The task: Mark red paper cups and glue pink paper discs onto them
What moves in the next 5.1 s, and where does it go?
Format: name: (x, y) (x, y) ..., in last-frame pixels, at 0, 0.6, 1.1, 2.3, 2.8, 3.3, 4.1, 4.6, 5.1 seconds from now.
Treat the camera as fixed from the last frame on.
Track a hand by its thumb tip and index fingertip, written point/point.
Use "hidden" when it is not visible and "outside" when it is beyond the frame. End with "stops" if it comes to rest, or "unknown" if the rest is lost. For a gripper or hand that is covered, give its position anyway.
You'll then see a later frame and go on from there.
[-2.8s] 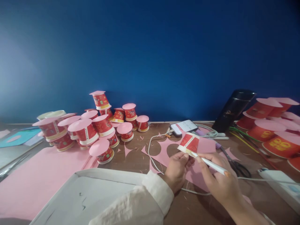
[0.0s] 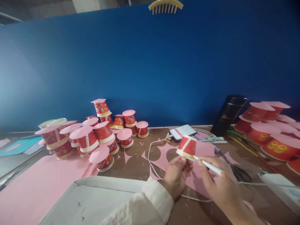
red paper cup: (187, 148) (190, 150) (191, 149) (188, 150) (189, 149) (192, 151) stops
white marker with orange end: (211, 167) (210, 169) (211, 168) (211, 168) (211, 166) (216, 167) (215, 171) (221, 171) (216, 171)
left hand: (188, 156)/(189, 158) (193, 159)/(195, 160) (192, 159)/(196, 163) (191, 157)/(194, 162) (191, 158)/(194, 163) (194, 160)/(196, 164) (194, 161)/(197, 164) (189, 158)/(189, 159) (190, 159)/(190, 160)

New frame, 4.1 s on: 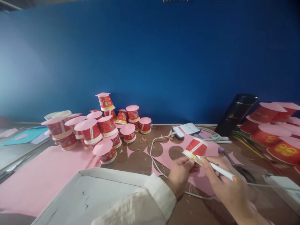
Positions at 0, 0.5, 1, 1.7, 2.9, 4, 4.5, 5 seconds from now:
white marker with orange end: (219, 169) (226, 170) (221, 170) (218, 169) stops
left hand: (198, 158)/(200, 161) (193, 155)/(193, 157) (194, 157)/(193, 157) (193, 156)/(195, 157) (193, 155)/(196, 158) (195, 155)/(198, 159) (199, 158)/(201, 164) (197, 160)/(200, 165)

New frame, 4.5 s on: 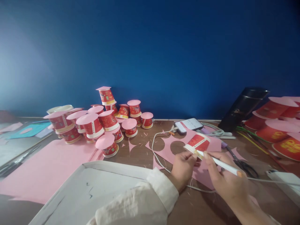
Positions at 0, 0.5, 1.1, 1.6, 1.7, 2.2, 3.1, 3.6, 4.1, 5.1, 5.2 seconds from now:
white marker with orange end: (220, 163) (221, 164) (227, 164) (220, 162) (220, 163) (222, 162) (222, 161) (219, 163) stops
left hand: (201, 153)/(203, 159) (200, 155)/(203, 160) (194, 149)/(195, 151) (196, 149)/(196, 151) (196, 149)/(196, 151) (196, 149)/(197, 152) (193, 147)/(195, 150) (194, 147)/(196, 150) (195, 148)/(197, 151) (197, 149)/(200, 153) (198, 149)/(201, 154)

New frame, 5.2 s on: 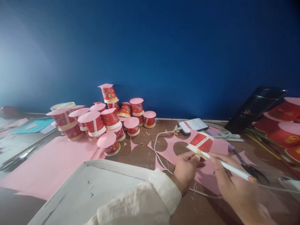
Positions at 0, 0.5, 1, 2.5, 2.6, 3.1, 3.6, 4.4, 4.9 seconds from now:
white marker with orange end: (228, 167) (229, 167) (234, 169) (228, 168) (227, 168) (229, 169) (229, 169) (228, 164) (228, 165)
left hand: (205, 152)/(207, 157) (207, 154)/(208, 163) (201, 151)/(202, 155) (199, 149)/(203, 153) (200, 149)/(204, 154) (198, 149)/(202, 154) (197, 148)/(199, 153) (198, 148)/(199, 153) (199, 149)/(201, 153)
right hand: (214, 160)/(209, 155) (214, 160)/(210, 156) (218, 162)/(215, 155) (215, 160)/(211, 156) (213, 161)/(210, 157) (214, 163)/(210, 158) (212, 166)/(210, 161) (213, 161)/(210, 156) (213, 161)/(209, 155)

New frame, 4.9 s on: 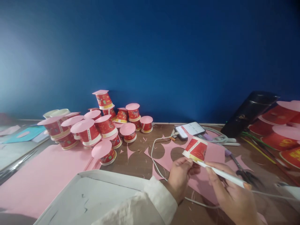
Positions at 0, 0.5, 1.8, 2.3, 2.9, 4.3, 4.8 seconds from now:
white marker with orange end: (224, 175) (224, 174) (229, 173) (228, 174) (238, 175) (231, 172) (237, 175)
left hand: (195, 158)/(198, 161) (197, 159)/(199, 163) (192, 158)/(193, 159) (189, 159)/(193, 159) (188, 157)/(192, 159) (190, 158)/(193, 160) (191, 158)/(194, 160)
right hand: (209, 170)/(205, 163) (210, 170)/(205, 164) (215, 169)/(212, 164) (214, 170)/(210, 165) (220, 169)/(217, 163) (215, 170)/(212, 165) (217, 170)/(215, 164)

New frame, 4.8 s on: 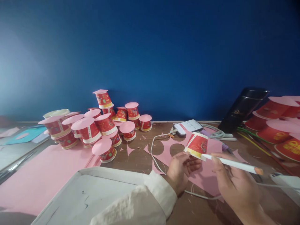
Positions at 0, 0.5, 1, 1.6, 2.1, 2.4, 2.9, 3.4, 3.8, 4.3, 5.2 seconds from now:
white marker with orange end: (232, 164) (227, 164) (227, 164) (226, 163) (223, 164) (224, 165) (226, 165) (228, 170) (230, 170) (238, 170) (232, 168)
left hand: (189, 151)/(193, 154) (192, 152)/(194, 155) (193, 152)/(195, 155) (197, 152)/(201, 159) (201, 155)/(203, 163) (199, 159)/(203, 165) (201, 160)/(205, 168) (203, 159)/(205, 168) (204, 159)/(206, 167) (201, 155)/(205, 163) (202, 160)/(206, 166)
right hand: (214, 160)/(211, 155) (211, 161)/(209, 156) (211, 161)/(208, 157) (211, 161)/(208, 157) (208, 162)/(204, 157) (209, 160)/(205, 156) (207, 160)/(208, 161) (208, 159)/(209, 163) (208, 159)/(210, 164) (214, 158)/(214, 158) (209, 158)/(210, 160)

